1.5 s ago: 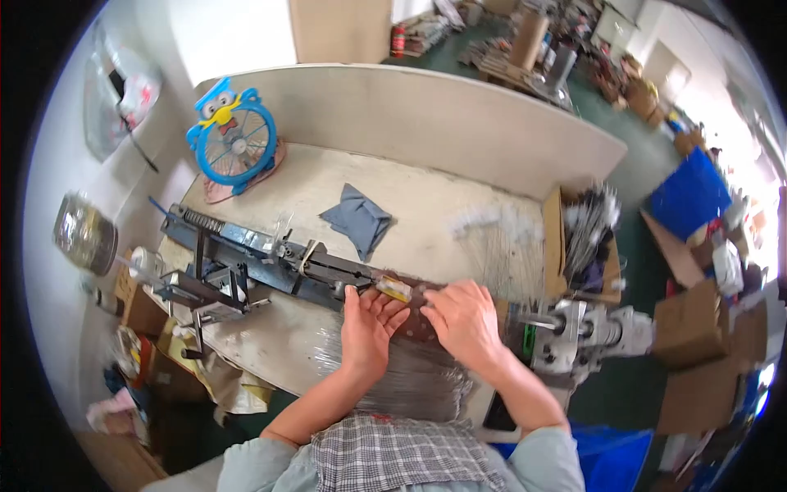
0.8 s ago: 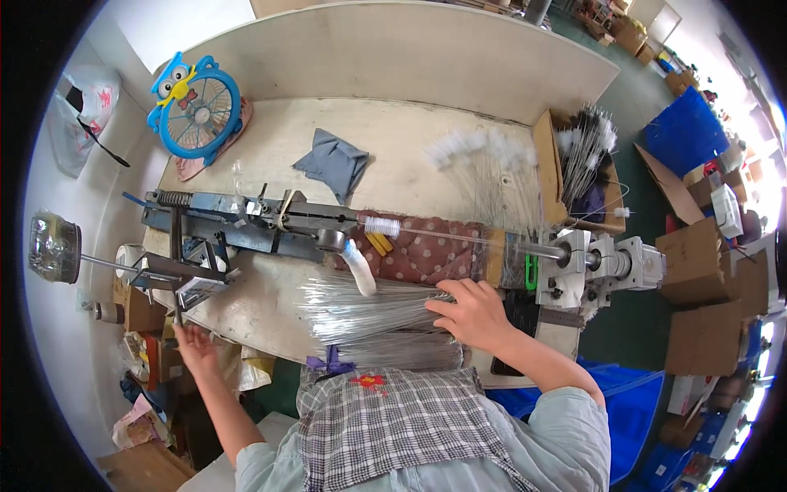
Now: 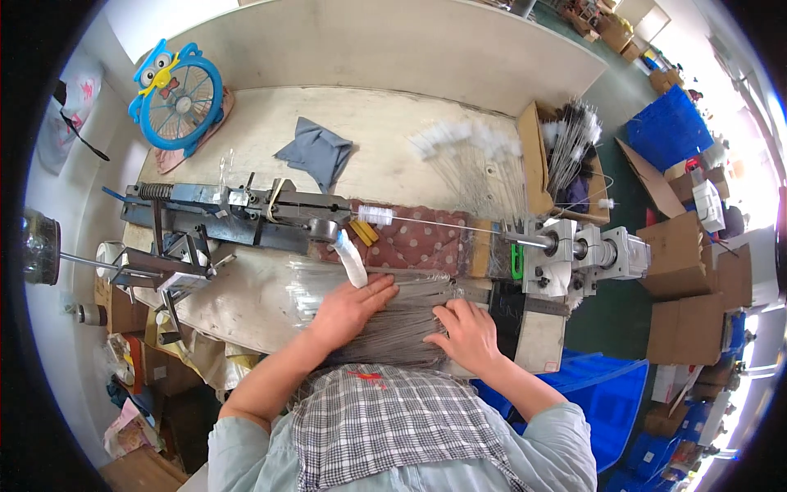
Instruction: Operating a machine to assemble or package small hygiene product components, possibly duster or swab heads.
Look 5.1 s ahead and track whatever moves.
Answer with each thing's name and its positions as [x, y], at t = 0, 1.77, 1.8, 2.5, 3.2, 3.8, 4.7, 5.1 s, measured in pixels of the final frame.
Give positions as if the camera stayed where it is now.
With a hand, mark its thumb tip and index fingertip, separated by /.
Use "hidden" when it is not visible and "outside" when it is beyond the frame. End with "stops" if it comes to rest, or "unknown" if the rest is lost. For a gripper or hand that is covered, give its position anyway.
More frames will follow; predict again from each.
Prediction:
yellow bristle clip: [363, 231] [363, 231] [363, 231] [363, 231] hidden hidden [405, 214] [423, 243]
white clamp lever handle: [350, 260] [350, 260] [350, 260] [350, 260] [346, 255] [341, 255] [325, 240] [325, 240]
wire brush stem: [433, 224] [443, 237] [444, 238] hidden hidden hidden hidden hidden
wire brush stem: hidden [519, 208] [508, 205] [399, 231] [416, 222] stops
white bristle tuft: hidden hidden hidden hidden hidden hidden [349, 248] [406, 219]
left hand: [378, 310]/[391, 289] [458, 237]/[462, 231] [462, 236]/[464, 225] [390, 262]/[395, 270] [353, 257]/[337, 269] [342, 259]/[327, 247] [343, 259]/[354, 260] [400, 229]/[407, 229]
right hand: [432, 342]/[438, 318] [589, 246]/[583, 231] [572, 245]/[567, 231] [410, 230]/[411, 224] [352, 217]/[352, 212] [370, 247]/[368, 235] [425, 223]/[420, 207] [438, 245]/[435, 232]

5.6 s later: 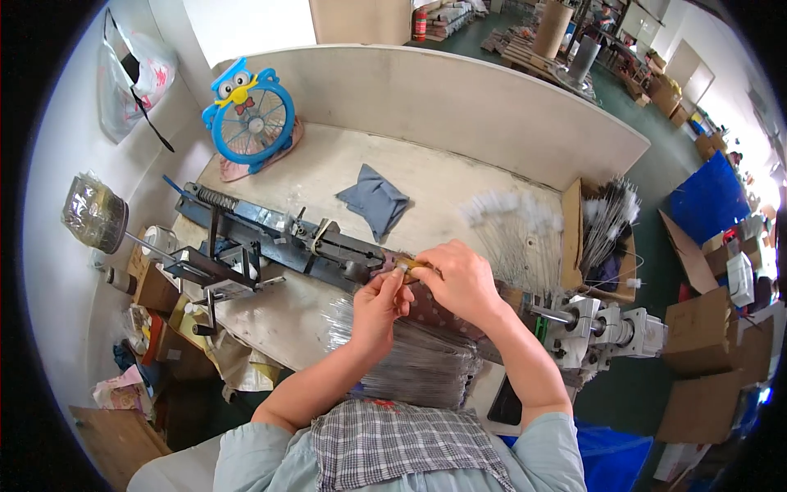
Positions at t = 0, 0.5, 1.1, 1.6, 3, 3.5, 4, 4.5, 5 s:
yellow bristle clip: [414, 267] [406, 272] [401, 266] [405, 267] [404, 280] [396, 290] stops
white clamp lever handle: [374, 295] [374, 295] [374, 295] [374, 295] [374, 295] [374, 295] [374, 295] [350, 287] [357, 300]
wire brush stem: [498, 299] [498, 299] hidden hidden [464, 287] [470, 292] [470, 292] [470, 292] [490, 288]
wire brush stem: hidden hidden hidden hidden hidden hidden hidden [431, 338] [502, 205]
white bristle tuft: [402, 268] [387, 266] [399, 272] [386, 272] [413, 273] [413, 273] [413, 273] [413, 273] hidden
left hand: [395, 275]/[403, 280] [377, 270]/[400, 271] [399, 276]/[402, 269] [400, 276]/[404, 271] [370, 275]/[399, 274] [203, 314]/[218, 314] [265, 309]/[278, 307] [338, 264]/[365, 288] [501, 312]/[504, 307]
right hand: [420, 269]/[423, 263] [405, 280]/[410, 261] [422, 285]/[419, 271] [423, 286]/[422, 269] [452, 301]/[454, 291] [465, 348]/[470, 348] [487, 350]/[477, 340] [499, 350]/[494, 337] [530, 293]/[530, 283]

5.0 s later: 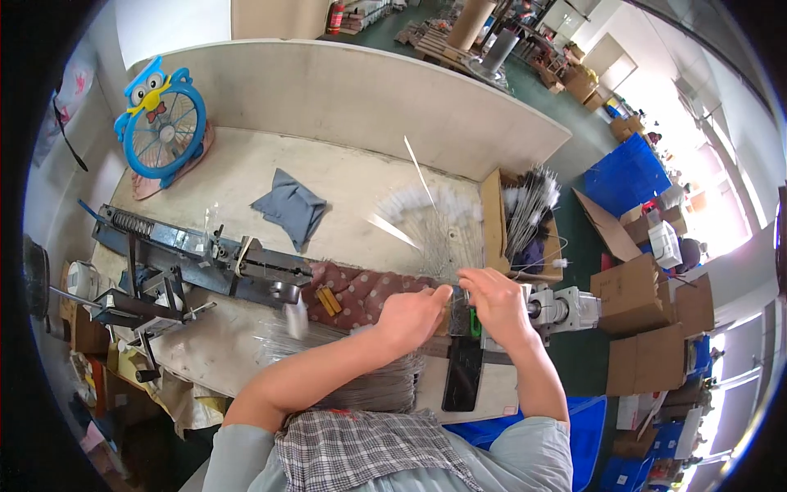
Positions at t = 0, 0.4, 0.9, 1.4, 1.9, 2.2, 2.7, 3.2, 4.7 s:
yellow bristle clip: [328, 300] [328, 300] [328, 300] [328, 300] [328, 300] [334, 306] [345, 316] [387, 290] [344, 282]
white clamp lever handle: [296, 319] [296, 319] [296, 319] [315, 317] [319, 316] [316, 312] [315, 319] stops
wire brush stem: [430, 203] [447, 296] [382, 279] [389, 288] stops
white bristle tuft: hidden hidden hidden hidden hidden hidden [193, 316] [375, 293] [333, 280]
left hand: [438, 307]/[440, 302] [430, 297]/[435, 277] [317, 322]/[341, 340] [282, 287]/[311, 302] [330, 311]/[329, 308] [315, 316]/[302, 309] [193, 316]/[201, 319] [367, 296]/[375, 300] [318, 285]/[332, 279]
right hand: [467, 287]/[465, 277] [453, 303]/[450, 300] [435, 296]/[437, 293] [323, 280]/[325, 278] [364, 312]/[358, 303] [333, 308]/[334, 297] [356, 318]/[359, 309] [400, 290]/[401, 281] [346, 288]/[349, 267]

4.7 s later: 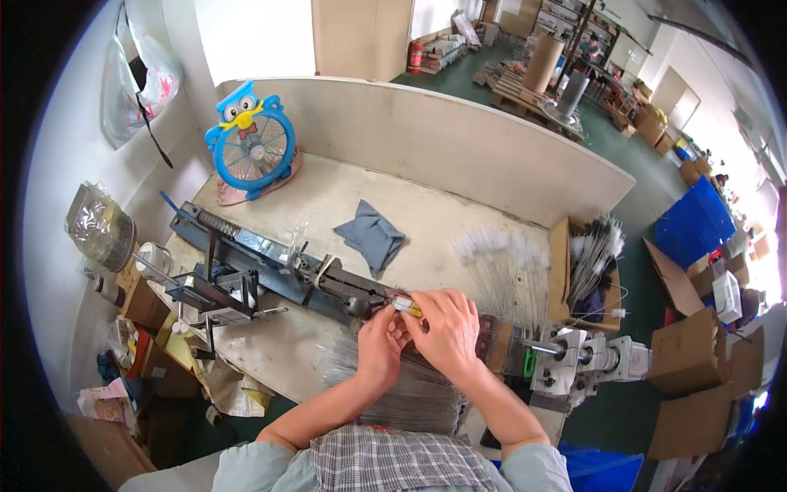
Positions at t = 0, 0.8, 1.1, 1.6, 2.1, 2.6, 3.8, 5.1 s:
wire brush stem: [486, 330] hidden hidden hidden hidden [435, 321] [468, 327] [484, 291]
white bristle tuft: [402, 303] [405, 309] [403, 308] [401, 308] [403, 306] [418, 308] [418, 308] hidden
left hand: [386, 308]/[400, 305] [395, 310]/[401, 304] [386, 309]/[400, 305] [397, 311]/[400, 307] [395, 308]/[402, 302] [360, 302]/[401, 306] [261, 340]/[271, 337] [493, 308]/[491, 305]
right hand: [412, 313]/[417, 296] [419, 320]/[419, 306] [416, 321]/[417, 304] [418, 321]/[420, 305] [415, 320]/[416, 300] [439, 330]/[441, 322] [471, 377]/[469, 371] [517, 327]/[517, 319]

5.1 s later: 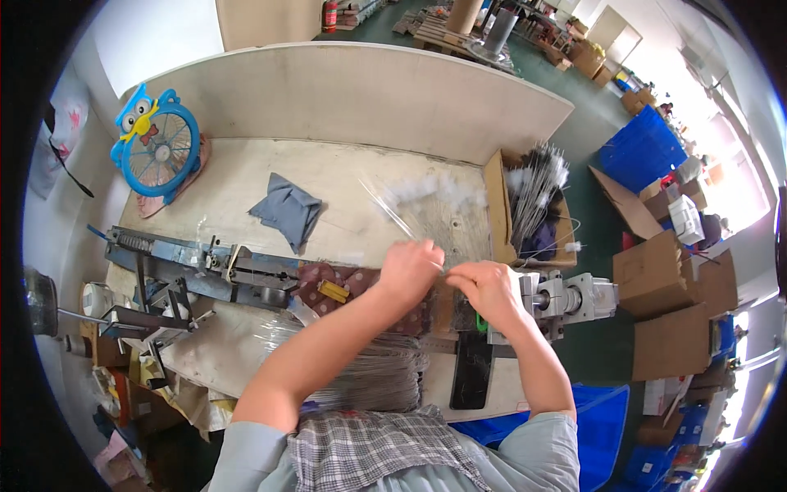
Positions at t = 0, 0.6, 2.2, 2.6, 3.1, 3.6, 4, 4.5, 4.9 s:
yellow bristle clip: [333, 292] hidden [339, 312] [373, 279] [368, 287] [337, 278] [328, 278] [325, 273] [323, 273]
wire brush stem: [406, 228] [397, 288] stops
white bristle tuft: hidden hidden [200, 319] [353, 283] [326, 277] [320, 278] [315, 279] [326, 278] [322, 281]
left hand: [432, 261]/[430, 258] [272, 309]/[297, 322] [199, 322]/[207, 324] [352, 294]/[359, 295] [329, 284]/[338, 284] [321, 283]/[337, 287] [297, 281]/[317, 274] [326, 283]/[325, 273] [321, 283]/[321, 275]
right hand: [459, 279]/[457, 271] [312, 282]/[313, 278] [351, 315]/[345, 303] [388, 284]/[387, 269] [384, 288]/[383, 275] [341, 276]/[342, 271] [325, 287]/[325, 265] [350, 287]/[345, 275] [342, 290]/[335, 272]

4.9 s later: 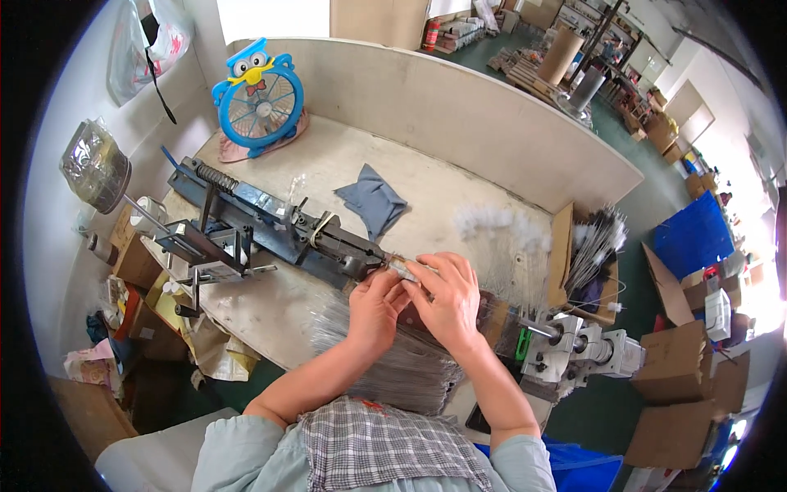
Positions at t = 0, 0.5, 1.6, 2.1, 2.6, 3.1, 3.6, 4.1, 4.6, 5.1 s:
yellow bristle clip: [398, 264] [404, 263] [402, 283] [402, 283] [402, 283] [402, 283] [402, 283] [399, 282] stops
white clamp lever handle: [377, 294] [377, 294] [377, 294] [377, 294] [361, 285] [329, 270] [329, 270] [329, 270] [382, 299] [369, 289]
wire brush stem: hidden hidden hidden hidden [413, 339] [499, 242] [499, 301] [449, 291] [456, 289] [447, 293]
white bristle tuft: [402, 269] [406, 269] [419, 275] [419, 275] [419, 275] [419, 285] hidden hidden hidden hidden
left hand: [394, 273]/[396, 266] [398, 272]/[402, 268] [184, 291]/[194, 294] [261, 301]/[273, 294] [354, 263]/[373, 288] [495, 316]/[503, 306] [490, 299]/[498, 286] [338, 301]/[342, 297] [386, 299]/[361, 311] [380, 305]/[372, 299]
right hand: [414, 285]/[414, 266] [418, 284]/[424, 267] [448, 358]/[448, 348] [463, 361]/[457, 352] [473, 357]/[471, 346] [531, 302]/[532, 292] [510, 312]/[508, 310] [387, 273]/[390, 271] [393, 271]/[398, 269] [398, 288]/[399, 279]

